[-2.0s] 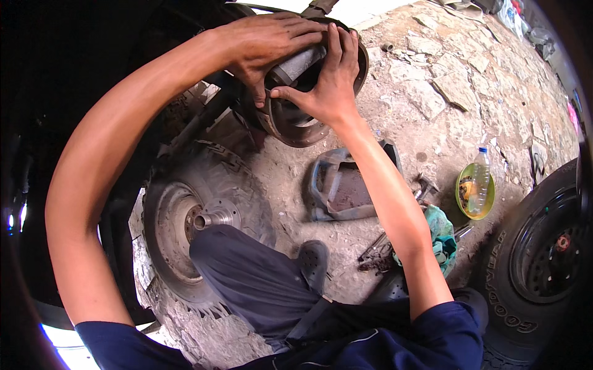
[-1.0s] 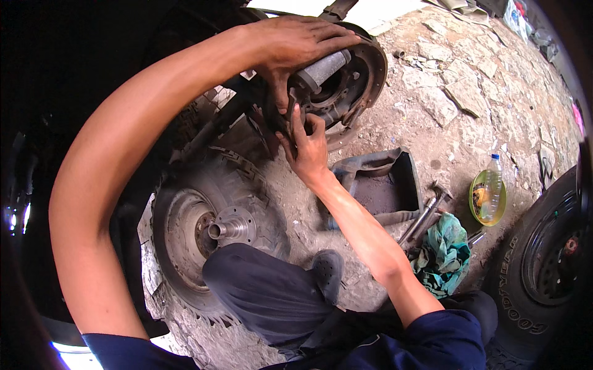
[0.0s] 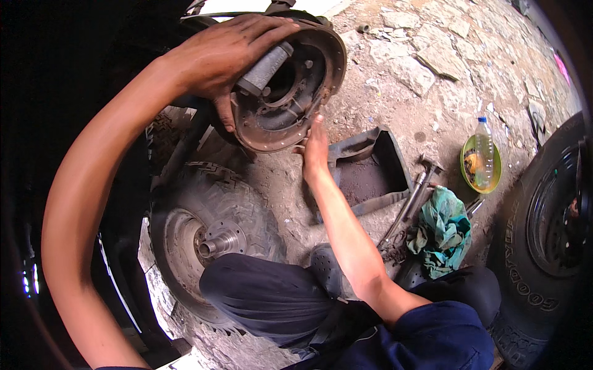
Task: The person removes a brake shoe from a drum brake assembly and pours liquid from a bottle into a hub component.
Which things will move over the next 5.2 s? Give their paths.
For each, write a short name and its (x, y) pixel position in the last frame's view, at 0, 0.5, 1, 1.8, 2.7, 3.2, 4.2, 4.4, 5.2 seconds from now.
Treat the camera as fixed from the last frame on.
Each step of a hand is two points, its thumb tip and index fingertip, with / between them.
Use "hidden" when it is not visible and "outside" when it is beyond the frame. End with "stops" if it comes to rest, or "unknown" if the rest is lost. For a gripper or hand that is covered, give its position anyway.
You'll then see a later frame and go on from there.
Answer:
rusty curved brake shoe: (259, 144) (255, 141) (256, 141) (253, 141) (250, 141) (254, 141) (252, 142) (247, 139) (252, 140)
rusty curved brake shoe: (335, 51) (344, 53) (343, 52) (339, 61) (342, 62) (344, 57) (345, 60) (342, 60) (342, 54)
left hand: (220, 109)/(299, 24) (221, 104)/(312, 20) (222, 104)/(312, 23) (237, 122)/(301, 17) (217, 99)/(308, 20) (218, 101)/(312, 21) (221, 103)/(316, 22) (218, 103)/(304, 24) (225, 123)/(237, 17)
right hand: (324, 115)/(308, 120) (308, 128)/(310, 126) (307, 128)/(322, 125) (259, 156)/(276, 146) (256, 155)/(274, 155) (243, 155)/(273, 156) (243, 152)/(274, 156) (241, 154)/(269, 157) (254, 152)/(276, 153)

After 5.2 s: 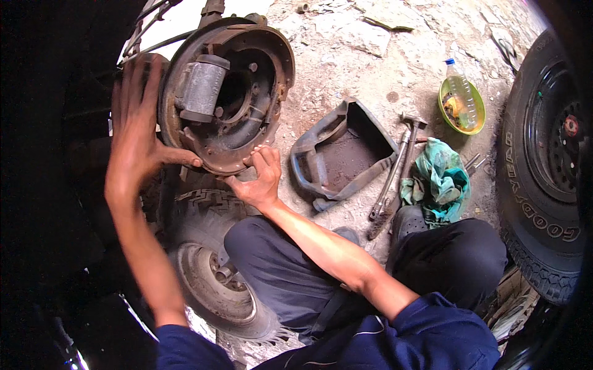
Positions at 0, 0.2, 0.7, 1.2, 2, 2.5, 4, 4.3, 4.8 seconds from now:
rusty curved brake shoe: (221, 165) (221, 165) (216, 169) (216, 172) (222, 169) (221, 169) (225, 162) (224, 161) (222, 151)
left hand: (188, 159)/(158, 54) (207, 168)/(139, 154) (234, 162)/(202, 157) (237, 166)/(237, 167) (240, 163)/(239, 169) (239, 165)/(238, 172) (211, 164)/(192, 168) (209, 161)/(192, 164) (208, 153)/(199, 153)
right hand: (229, 173)/(249, 167) (232, 175)/(252, 167) (235, 172)/(248, 164) (240, 176)/(247, 163) (274, 127)/(291, 117) (245, 168)/(243, 142) (228, 190)/(250, 159) (226, 191)/(246, 160) (229, 187)/(247, 159)

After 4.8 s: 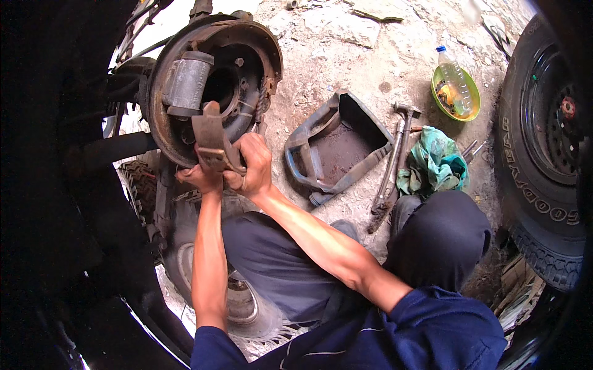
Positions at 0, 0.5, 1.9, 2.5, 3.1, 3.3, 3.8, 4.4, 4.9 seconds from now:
rusty curved brake shoe: (215, 148) (219, 145) (198, 142) (203, 150) (208, 155) (206, 155) (202, 156) stops
left hand: (202, 152)/(193, 153) (188, 160)/(179, 165) (179, 160)/(189, 138) (179, 165)/(189, 148) (198, 156)/(200, 145) (187, 157)/(196, 144) (170, 166)/(190, 152) (165, 161)/(186, 147) (160, 165)/(178, 138)
right hand: (220, 181)/(238, 154) (216, 182)/(234, 155) (198, 170)/(230, 152) (199, 174)/(229, 154) (202, 179)/(231, 156) (200, 177)/(230, 156) (196, 174)/(227, 157) (198, 174)/(226, 148) (193, 178)/(227, 140)

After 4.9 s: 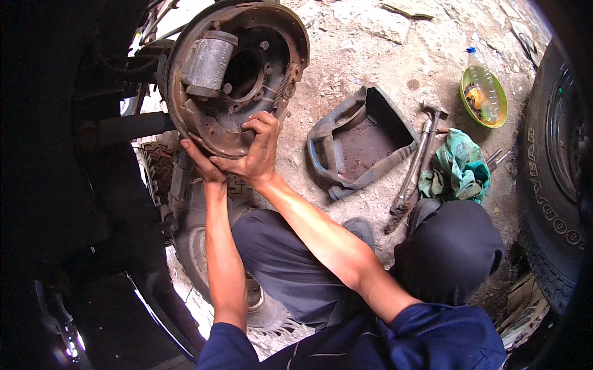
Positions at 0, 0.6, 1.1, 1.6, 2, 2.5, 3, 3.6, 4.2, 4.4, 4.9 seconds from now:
rusty curved brake shoe: (218, 141) (227, 147) (248, 148) (238, 146) stops
rusty curved brake shoe: (295, 28) (295, 28) (292, 23) (282, 21) (277, 18) stops
left hand: (176, 145)/(197, 118) (207, 120)/(184, 112) (220, 116)/(183, 116) (221, 118)/(188, 118) (221, 116)/(188, 112) (220, 116)/(190, 113) (219, 118)/(190, 112) (219, 116)/(189, 111) (211, 115)/(188, 110) (211, 116)/(189, 111) (208, 120)/(188, 114)
right hand: (209, 159)/(248, 123) (220, 156)/(236, 118) outside (297, 37)/(305, 27) (302, 92)/(288, 82) (297, 88)/(291, 84) (300, 93)/(296, 87) (301, 93)/(295, 89) (298, 93)/(288, 88) (299, 96)/(286, 91) (293, 102)/(286, 98)

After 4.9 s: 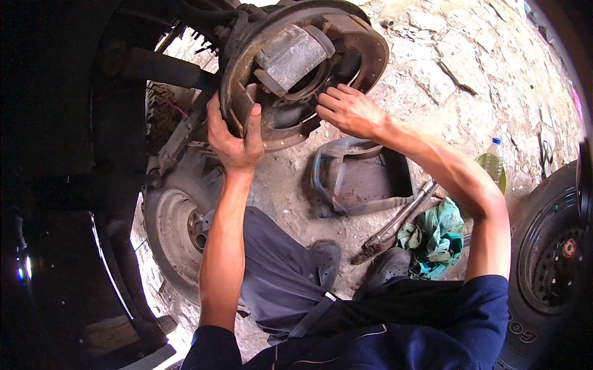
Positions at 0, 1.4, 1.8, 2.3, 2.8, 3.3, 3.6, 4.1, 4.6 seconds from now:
rusty curved brake shoe: (271, 141) (276, 141) (276, 141) (274, 142) (278, 145) stops
rusty curved brake shoe: (374, 46) (363, 35) (370, 44) (368, 55) (364, 51) (364, 53) (360, 48) (360, 40) (361, 45)
left hand: (253, 105)/(232, 86) (257, 104)/(231, 87) (257, 108)/(235, 88) (247, 109)/(225, 87) (248, 101)/(229, 87) (253, 97)/(229, 81) (251, 95)/(228, 75) (259, 91)/(243, 66) (258, 92)/(237, 67)
right hand: (327, 117)/(323, 111) (338, 35)/(344, 13) (346, 21)/outside (327, 14)/outside (325, 11)/outside (332, 12)/outside (363, 32)/(363, 16) (363, 39)/(366, 22) (320, 100)/(336, 107)

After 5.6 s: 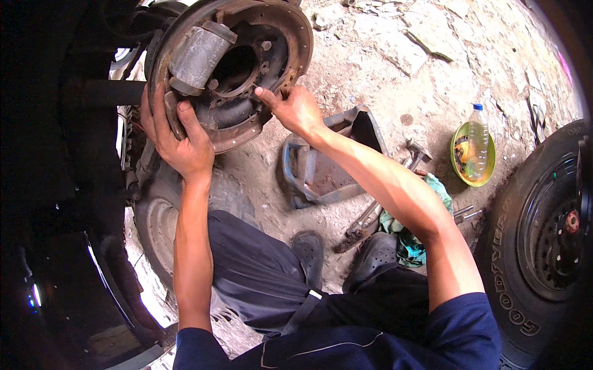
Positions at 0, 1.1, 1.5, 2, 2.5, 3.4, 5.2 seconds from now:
rusty curved brake shoe: (298, 32) (299, 27) (299, 27) (299, 27) (299, 27) (282, 22) (293, 48)
left hand: (185, 99)/(161, 83) (182, 98)/(159, 83) (187, 100)/(164, 82) (191, 100)/(170, 80) (190, 96)/(171, 77) (184, 106)/(162, 76) (196, 98)/(175, 64)
right hand: (256, 92)/(281, 112) (273, 111)/(267, 111) (282, 102)/(274, 98) (284, 106)/(288, 93) (333, 67)/(339, 57) outside (325, 91)/(330, 84)

